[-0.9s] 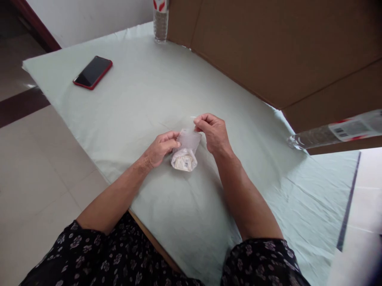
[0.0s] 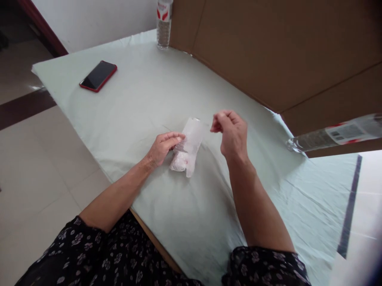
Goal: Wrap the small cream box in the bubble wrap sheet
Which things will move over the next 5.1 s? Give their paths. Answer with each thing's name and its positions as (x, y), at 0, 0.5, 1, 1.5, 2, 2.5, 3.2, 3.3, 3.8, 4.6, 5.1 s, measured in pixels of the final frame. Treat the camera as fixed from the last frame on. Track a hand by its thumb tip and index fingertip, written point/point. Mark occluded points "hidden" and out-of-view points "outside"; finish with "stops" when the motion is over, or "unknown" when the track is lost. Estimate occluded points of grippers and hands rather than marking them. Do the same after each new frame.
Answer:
small cream box: (182, 161) (183, 162) (182, 160) (182, 160) (182, 160) (182, 160) (195, 155) (218, 153) (243, 164) stops
bubble wrap sheet: (189, 146) (187, 146) (192, 149) (190, 155) (181, 144) (186, 151) (182, 160) (182, 160) (181, 160) (179, 153) (179, 153)
left hand: (181, 139)/(185, 138) (180, 138)/(183, 135) (176, 138)/(176, 134) (184, 146)/(179, 135) (158, 140)/(161, 131) (174, 148)/(176, 145) (167, 177)/(168, 160) (167, 177)/(166, 163) (171, 170)/(174, 157) (163, 175)/(165, 152) (160, 168)/(161, 169)
right hand: (216, 110)/(213, 120) (197, 143)/(196, 139) (213, 149)/(211, 143) (187, 132)/(181, 121) (191, 159)/(190, 149) (184, 198)/(178, 193) (195, 161)/(195, 147) (215, 159)/(219, 145) (202, 173)/(202, 159) (186, 171)/(187, 152) (188, 173)/(188, 152)

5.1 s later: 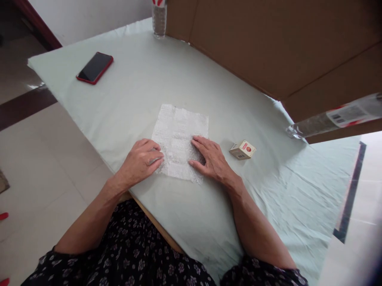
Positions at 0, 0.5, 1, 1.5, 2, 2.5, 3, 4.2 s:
small cream box: (243, 150) (243, 150) (243, 150) (243, 150) (218, 144) (180, 147) stops
bubble wrap sheet: (180, 143) (180, 143) (180, 143) (180, 143) (180, 143) (180, 143) (180, 143) (180, 133)
left hand: (160, 156)/(162, 158) (156, 159)/(158, 162) (157, 166)/(158, 170) (154, 161)/(156, 160) (162, 160)/(164, 151) (163, 161)/(165, 148) (163, 166)/(164, 149) (173, 149)/(173, 151)
right hand: (189, 161)/(188, 141) (189, 161)/(188, 141) (190, 161)/(188, 141) (225, 148)/(226, 135) (210, 151)/(217, 138) (178, 155)/(178, 138) (179, 156)/(176, 140) (189, 156)/(189, 155)

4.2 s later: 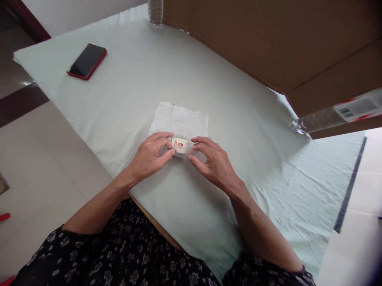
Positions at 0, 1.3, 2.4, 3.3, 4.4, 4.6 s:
small cream box: (180, 146) (179, 153) hidden hidden (186, 157) (186, 158)
bubble wrap sheet: (180, 130) (179, 136) (179, 136) (183, 135) (188, 141) (187, 142)
left hand: (172, 149)/(172, 150) (175, 148)/(175, 152) (153, 146)/(151, 138) (166, 148)/(159, 149) (179, 156)/(181, 158) (181, 159)/(184, 156)
right hand: (189, 155)/(189, 154) (185, 150)/(188, 155) (175, 156)/(171, 153) (176, 156)/(169, 151) (202, 162)/(208, 151) unknown

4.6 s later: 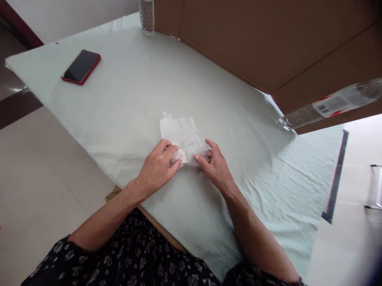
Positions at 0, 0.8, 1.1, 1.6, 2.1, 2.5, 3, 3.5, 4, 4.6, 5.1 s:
bubble wrap sheet: (181, 141) (177, 138) (173, 137) (174, 140) (174, 137) (174, 139) (175, 139) (180, 144) (176, 158) (176, 165) (175, 154)
left hand: (176, 158)/(179, 155) (176, 159)/(178, 158) (174, 160)/(181, 149) (175, 157)/(180, 147) (176, 157)/(186, 151) (176, 157)/(185, 153) (175, 157)/(185, 152) (174, 157)/(180, 152) (174, 157)/(172, 143) (167, 165)/(174, 157) (173, 151)/(169, 153)

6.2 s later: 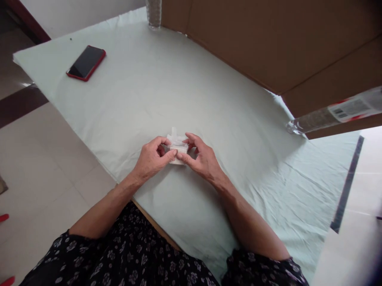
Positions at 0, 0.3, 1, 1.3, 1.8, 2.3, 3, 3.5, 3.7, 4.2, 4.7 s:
bubble wrap sheet: (178, 149) (178, 150) (178, 151) (178, 151) (180, 151) (180, 151) (180, 155) stops
left hand: (175, 151)/(171, 147) (176, 154)/(171, 149) (176, 149)/(173, 150) (176, 149)/(173, 150) (178, 148)/(176, 138) (179, 148)/(176, 131) (179, 146)/(179, 138) (178, 146)/(179, 144) stops
right hand: (177, 154)/(183, 134) (176, 157)/(176, 135) (183, 137)/(181, 136) (181, 142)/(181, 143) (187, 145)/(188, 149) (181, 137)/(185, 143) (182, 143)/(180, 148) (184, 149)/(176, 150) (183, 151)/(176, 150) (182, 154)/(175, 152) (179, 165)/(179, 136)

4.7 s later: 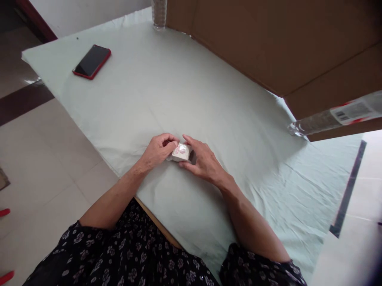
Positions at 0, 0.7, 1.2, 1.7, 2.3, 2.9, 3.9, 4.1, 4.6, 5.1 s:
bubble wrap sheet: (181, 153) (183, 150) (182, 150) (181, 151) (181, 152) (179, 152) (184, 145) (187, 145) (185, 144) (188, 145)
left hand: (179, 142)/(179, 144) (173, 144)/(175, 131) (174, 156)/(180, 130) (173, 159)/(185, 133) (172, 159)/(183, 131) (170, 145)/(174, 140) (182, 158)/(181, 125) (184, 157)/(180, 127) (176, 139)/(179, 132) (173, 137)/(176, 130)
right hand: (180, 164)/(181, 134) (184, 165)/(190, 131) (182, 161)/(186, 134) (181, 159)/(187, 136) (180, 163)/(186, 138) (186, 152)/(185, 148) (199, 120)/(196, 127) (202, 110)/(199, 118) (202, 112)/(203, 118) (203, 133)/(205, 140)

